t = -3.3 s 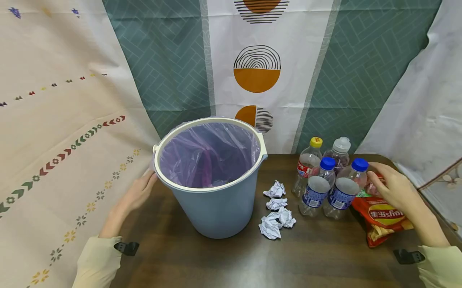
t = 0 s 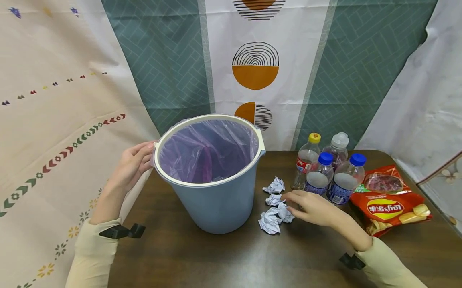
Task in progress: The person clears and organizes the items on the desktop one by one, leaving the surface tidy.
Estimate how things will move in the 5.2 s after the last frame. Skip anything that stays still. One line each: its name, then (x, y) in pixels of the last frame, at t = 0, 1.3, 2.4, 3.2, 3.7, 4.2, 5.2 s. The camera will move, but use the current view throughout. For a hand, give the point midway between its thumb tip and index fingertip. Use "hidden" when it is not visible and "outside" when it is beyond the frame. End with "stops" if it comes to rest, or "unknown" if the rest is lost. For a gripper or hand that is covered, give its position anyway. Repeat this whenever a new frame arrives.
crumpled white paper ball: (285, 213) (286, 207) (285, 186) (292, 155) (290, 146) (281, 136) (250, 131)
right hand: (283, 205) (281, 209) (279, 186) (284, 155) (281, 147) (273, 134) (242, 131)

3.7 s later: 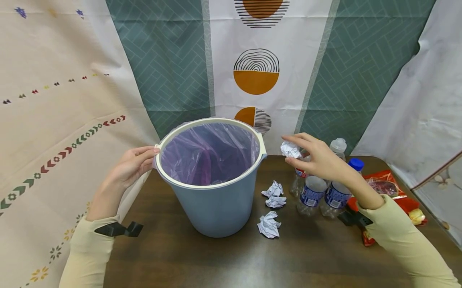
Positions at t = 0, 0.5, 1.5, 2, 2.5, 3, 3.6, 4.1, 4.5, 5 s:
crumpled white paper ball: (291, 150) (283, 139) (253, 134) hidden hidden hidden hidden hidden hidden hidden
right hand: (283, 150) (275, 137) (245, 133) (237, 140) (252, 138) (268, 141) (267, 171) (262, 196) (260, 212) (260, 228)

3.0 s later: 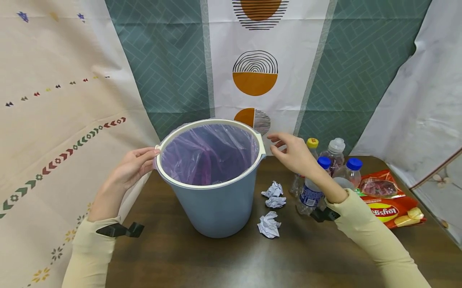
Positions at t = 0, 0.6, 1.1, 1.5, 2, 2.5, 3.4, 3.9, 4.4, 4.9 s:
crumpled white paper ball: (269, 226) (269, 226) (269, 226) (269, 226) (269, 226) (264, 226) (270, 208) (274, 198) (275, 194) (273, 191)
right hand: (267, 141) (266, 171) (262, 196) (259, 212) (260, 228) (262, 227) (265, 209) (269, 198) (270, 193) (269, 192)

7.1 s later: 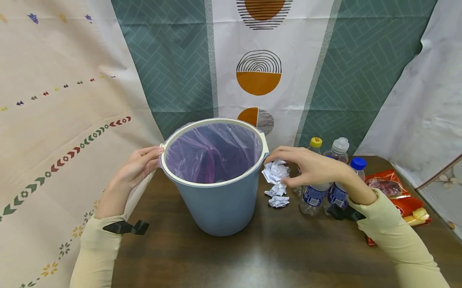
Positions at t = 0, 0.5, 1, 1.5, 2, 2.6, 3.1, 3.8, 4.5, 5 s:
crumpled white paper ball: (276, 172) (278, 170) (277, 160) (269, 148) (261, 139) (249, 140) (241, 141) hidden hidden hidden
right hand: (271, 173) (273, 171) (272, 159) (266, 148) (257, 139) (244, 139) (235, 141) (240, 143) (263, 137) (269, 141)

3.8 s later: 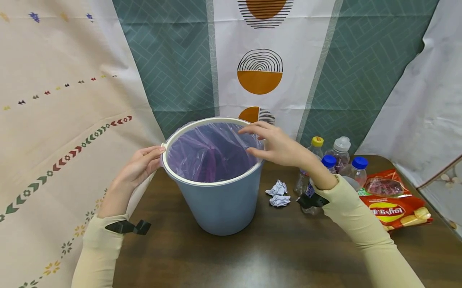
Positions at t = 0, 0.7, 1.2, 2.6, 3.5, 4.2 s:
right hand: (241, 143) (264, 136) (271, 141) (264, 174) (272, 201) (275, 206)

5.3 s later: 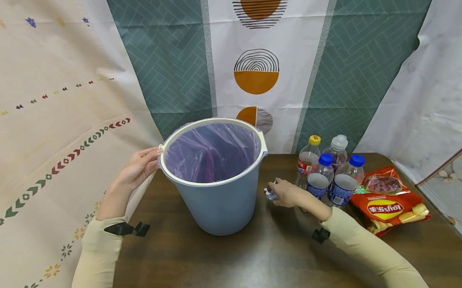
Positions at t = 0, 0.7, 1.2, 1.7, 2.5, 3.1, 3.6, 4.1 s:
crumpled white paper ball: (272, 194) (273, 189) (273, 185) (274, 177) (276, 172) (277, 165) (278, 161) (278, 159)
right hand: (269, 195) (267, 190) (266, 187) (269, 180) (271, 174) (271, 167) (272, 162) (271, 160)

